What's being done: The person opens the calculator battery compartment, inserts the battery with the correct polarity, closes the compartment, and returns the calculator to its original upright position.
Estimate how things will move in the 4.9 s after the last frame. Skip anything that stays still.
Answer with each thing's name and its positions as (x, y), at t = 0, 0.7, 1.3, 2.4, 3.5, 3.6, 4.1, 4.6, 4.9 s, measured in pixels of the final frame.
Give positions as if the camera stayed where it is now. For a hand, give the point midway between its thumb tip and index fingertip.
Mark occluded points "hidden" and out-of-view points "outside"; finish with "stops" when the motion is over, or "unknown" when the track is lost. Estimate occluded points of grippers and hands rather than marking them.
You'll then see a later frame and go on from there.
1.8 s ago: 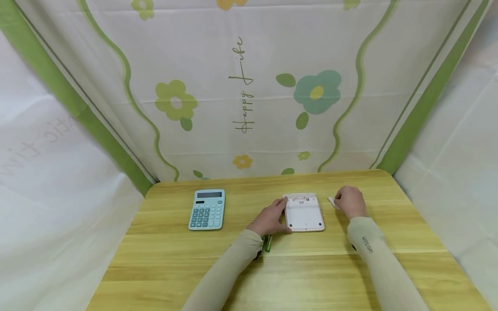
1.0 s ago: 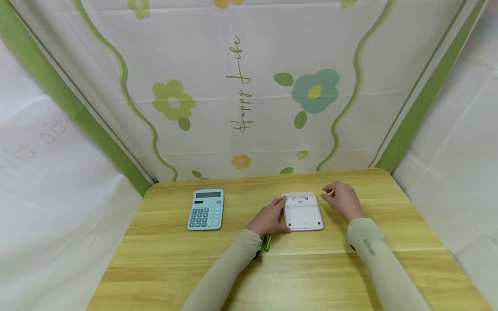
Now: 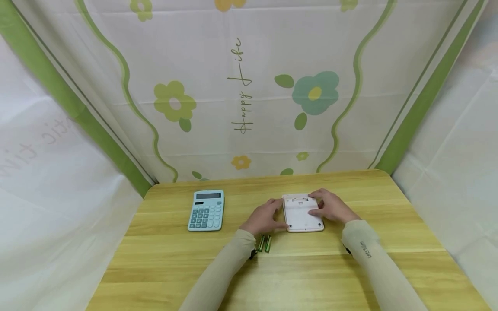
green and gold battery: (268, 244) (268, 244) (271, 243) (273, 221) (273, 213) (273, 214) (270, 212) (264, 207) (264, 207)
left hand: (287, 215) (274, 249) (276, 246) (277, 224) (277, 216) (277, 218) (276, 217) (265, 204) (265, 205)

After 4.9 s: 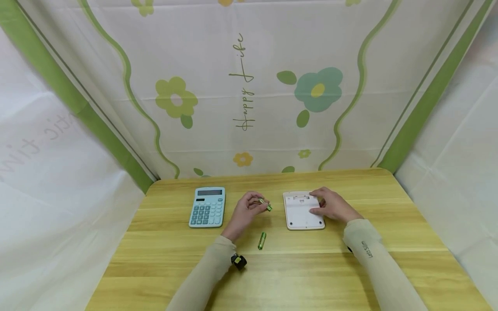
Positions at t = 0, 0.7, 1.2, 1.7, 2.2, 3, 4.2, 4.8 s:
green and gold battery: (265, 205) (283, 197) (289, 195) (294, 197) (300, 197) stops
left hand: (266, 202) (285, 199) (292, 197) (296, 198) (298, 199) (299, 201) stops

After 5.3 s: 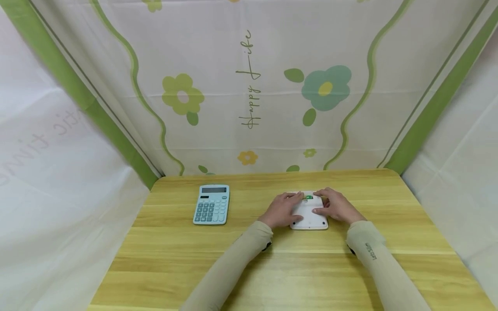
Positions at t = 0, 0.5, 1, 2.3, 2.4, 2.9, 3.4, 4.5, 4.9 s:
right hand: (315, 203) (315, 203) (315, 204) (315, 203) (315, 204) (315, 204) (318, 202) (344, 203) (343, 201)

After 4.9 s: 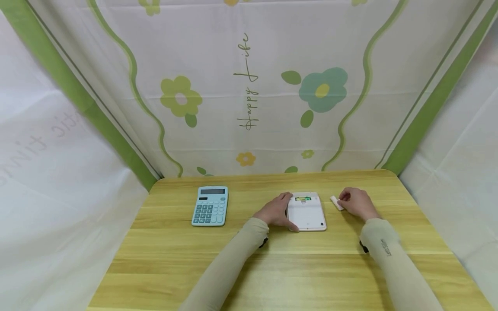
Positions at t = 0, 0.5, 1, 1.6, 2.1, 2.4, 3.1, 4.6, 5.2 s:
small white battery cover: (337, 203) (325, 196) (313, 195) (301, 196) stops
right hand: (341, 202) (330, 197) (320, 199) (308, 201) (304, 202) stops

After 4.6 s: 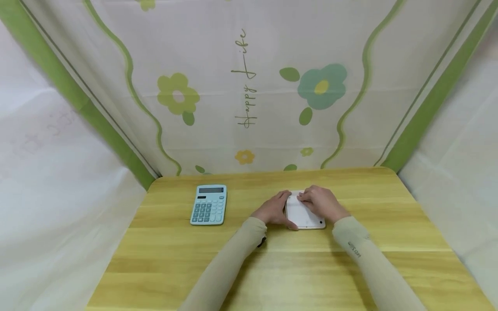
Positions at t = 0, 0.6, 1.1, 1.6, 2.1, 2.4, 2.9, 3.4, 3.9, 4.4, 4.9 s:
pale pink calculator: (305, 210) (305, 210) (305, 210) (304, 210) (303, 209) (303, 207) (303, 204) stops
left hand: (297, 210) (296, 210) (295, 210) (293, 211) (294, 206) (296, 202) (305, 199) (307, 203) (303, 212) (301, 213) (297, 212)
right hand: (301, 202) (303, 203) (312, 203) (311, 203) (311, 200) (310, 199) (307, 195) (307, 187) (312, 188) (314, 183) (316, 184)

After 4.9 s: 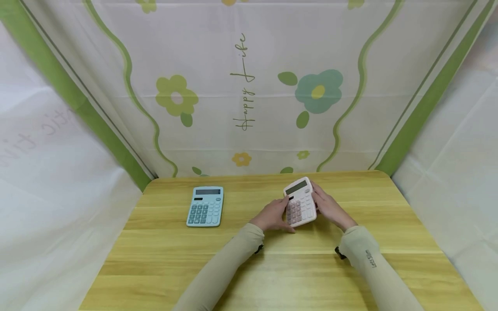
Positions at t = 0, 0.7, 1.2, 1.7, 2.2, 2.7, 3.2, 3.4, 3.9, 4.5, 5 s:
pale pink calculator: (300, 202) (300, 203) (298, 204) (297, 205) (297, 206) (296, 206) (287, 206) (282, 206) (265, 205) (249, 206) (239, 206)
left hand: (293, 214) (291, 211) (288, 209) (286, 209) (279, 210) (256, 222) (199, 213) (193, 216) stops
right hand: (313, 186) (315, 189) (315, 195) (314, 198) (314, 200) (311, 202) (300, 203) (294, 203) (279, 202) (262, 203) (251, 204)

